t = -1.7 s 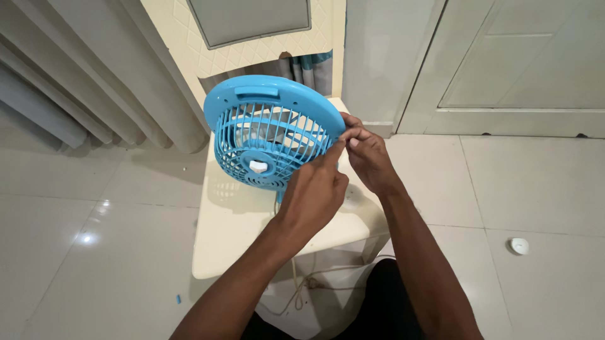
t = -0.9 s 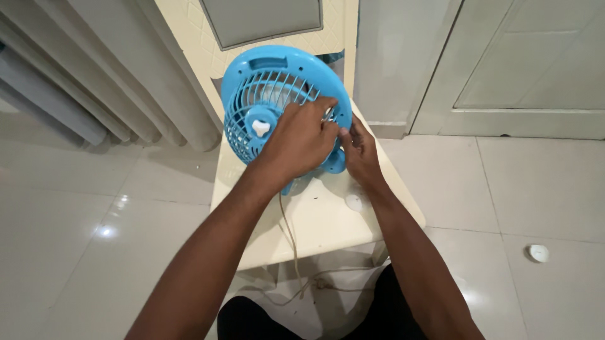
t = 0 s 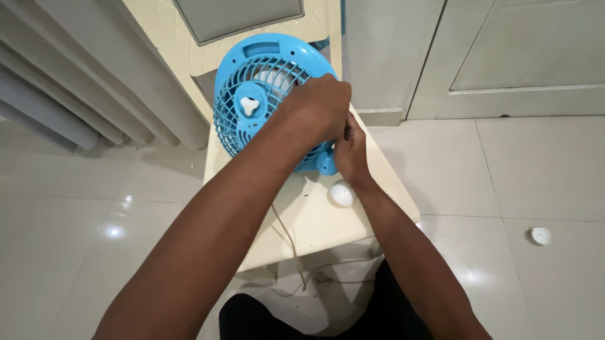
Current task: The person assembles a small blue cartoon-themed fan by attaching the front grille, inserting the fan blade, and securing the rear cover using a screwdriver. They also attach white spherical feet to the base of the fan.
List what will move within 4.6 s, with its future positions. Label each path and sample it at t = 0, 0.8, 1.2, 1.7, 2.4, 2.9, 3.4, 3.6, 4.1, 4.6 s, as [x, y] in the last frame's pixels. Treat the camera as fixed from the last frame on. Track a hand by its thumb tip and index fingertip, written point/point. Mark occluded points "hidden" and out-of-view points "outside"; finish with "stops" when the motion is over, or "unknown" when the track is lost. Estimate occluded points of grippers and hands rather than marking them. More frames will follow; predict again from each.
left hand: [330, 129]/[332, 111] [331, 126]/[338, 116] [326, 137]/[333, 127] [329, 136]/[331, 122] [330, 129]/[327, 102] [339, 144]/[332, 123] [335, 146]/[333, 125] [336, 153]/[337, 134] [327, 144]/[328, 127] [334, 150]/[338, 132]
right hand: [333, 123]/[330, 108] [318, 137]/[326, 120] [319, 136]/[325, 119] [319, 135]/[327, 117] [337, 122]/[334, 108] [329, 129]/[332, 110] [330, 128]/[333, 112] [327, 131]/[332, 113] [337, 122]/[331, 112] [329, 126]/[329, 113]

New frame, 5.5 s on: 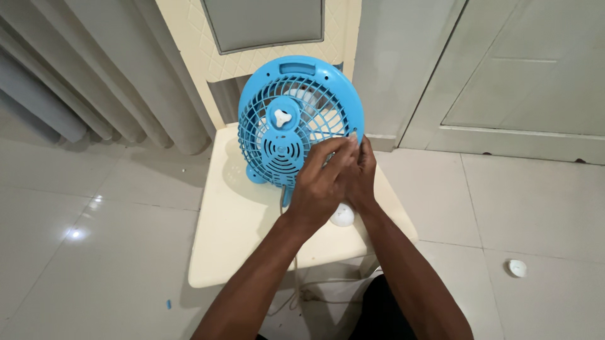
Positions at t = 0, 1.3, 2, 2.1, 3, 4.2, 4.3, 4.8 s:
yellow-handled screwdriver: [354, 138] [353, 135] hidden hidden hidden hidden hidden [346, 154]
left hand: [352, 160]/[354, 136] [349, 157]/[349, 150] [347, 150]/[345, 145] [347, 154]/[347, 148] [348, 168]/[363, 156] [345, 155]/[350, 156] [347, 154]/[351, 161] [339, 172]/[348, 148]
right hand: [346, 143]/[343, 135] [343, 148]/[349, 131] [333, 151]/[347, 131] [332, 151]/[345, 132] [328, 157]/[340, 144] [325, 160]/[344, 144] [329, 155]/[343, 144] [353, 142]/[353, 132]

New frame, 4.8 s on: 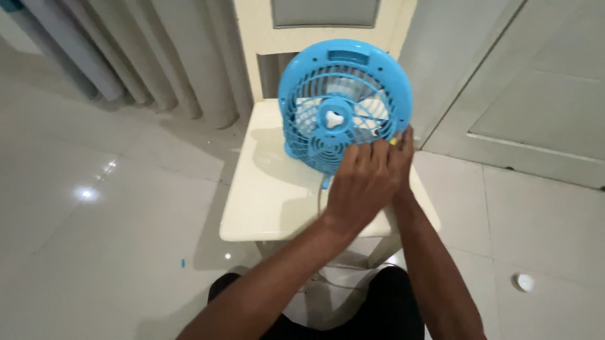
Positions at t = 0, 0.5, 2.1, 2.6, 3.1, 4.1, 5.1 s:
small blue plastic fan: [344, 109] [364, 118] hidden hidden [351, 115] [348, 106] [348, 106]
yellow-handled screwdriver: [393, 142] [352, 179] [224, 177] [231, 197] [237, 200] [211, 142] [289, 178]
left hand: [382, 159]/[396, 136] [349, 201]/[340, 180] [225, 180]/[223, 176] [225, 196]/[220, 185] [228, 208]/[226, 202] [231, 153]/[227, 144] [297, 185]/[298, 162]
right hand: [391, 133]/[391, 123] [408, 127]/[403, 121] unknown

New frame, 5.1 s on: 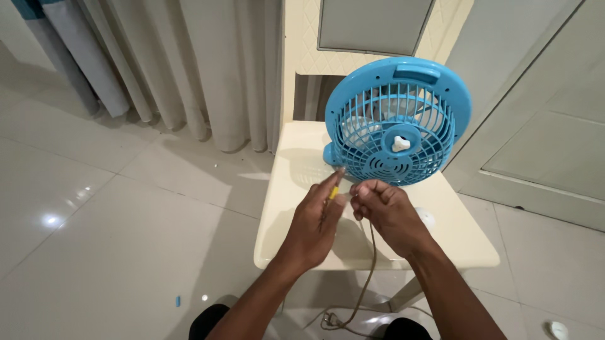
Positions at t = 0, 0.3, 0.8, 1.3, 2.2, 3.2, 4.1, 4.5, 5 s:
small blue plastic fan: [396, 123] [396, 123] [396, 123] [396, 123] [396, 123] [398, 132] [402, 144] stops
yellow-handled screwdriver: [334, 193] [345, 204] [348, 209] [347, 209] hidden [312, 155] [321, 170] [318, 177] [320, 163]
small metal screw: [355, 190] [360, 187] [361, 195] [361, 193] [356, 177] [315, 138] [328, 125] [331, 124] hidden
left hand: [344, 200]/[342, 177] [340, 212]/[351, 184] [341, 220]/[357, 185] [339, 216]/[357, 187] [340, 206]/[350, 170] [314, 159]/[315, 136] [321, 145]/[327, 126] [325, 141]/[331, 127] [330, 133]/[334, 124]
right hand: [363, 188]/[354, 195] [370, 183]/[364, 182] [370, 184]/[385, 177] [371, 184]/[387, 173] [364, 173]/[375, 168] [347, 101]/[361, 77] [355, 98]/[370, 80] [352, 101]/[368, 80] [349, 103]/[367, 78]

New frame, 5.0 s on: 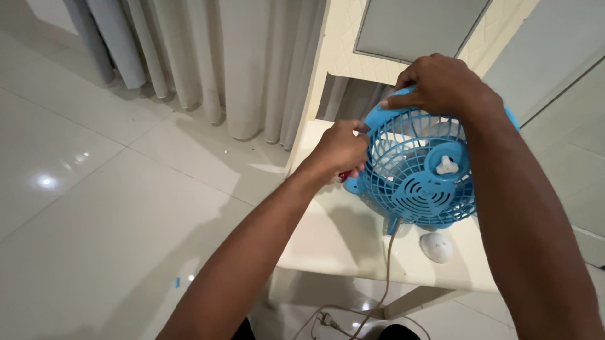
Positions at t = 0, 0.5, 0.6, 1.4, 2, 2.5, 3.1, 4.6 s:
yellow-handled screwdriver: [348, 168] [359, 144] [362, 139] [369, 135] hidden hidden hidden hidden
left hand: [365, 140]/[367, 130] [366, 141]/[362, 144] [363, 144]/[364, 129] [376, 142]/[369, 121] [364, 143]/[361, 134] [363, 149]/[363, 130] [355, 154]/[364, 130] [364, 157]/[369, 142]

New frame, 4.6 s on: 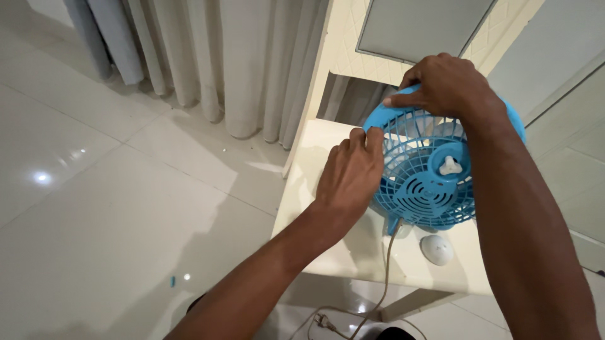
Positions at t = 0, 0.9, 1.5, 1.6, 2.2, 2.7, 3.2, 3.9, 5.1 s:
small blue plastic fan: [438, 159] [436, 157] [436, 156] [434, 158] [434, 157] [433, 154] [432, 150] [431, 151] [445, 147]
yellow-handled screwdriver: hidden hidden hidden hidden [365, 136] [370, 136] [366, 134] [365, 139] [354, 154]
left hand: [365, 158]/[370, 143] [355, 162]/[368, 141] [357, 158]/[368, 137] [362, 155]/[367, 133] [361, 155]/[364, 133] [363, 161]/[368, 150] [354, 163]/[366, 152] [357, 169]/[368, 160] [352, 171]/[346, 147]
right hand: [388, 108]/[409, 85] [389, 107]/[410, 84] [388, 107]/[408, 83] [386, 108]/[408, 82] [386, 108]/[407, 85] [384, 107]/[406, 84] [383, 106]/[404, 83] [380, 108]/[403, 83] [564, 133]/[565, 123]

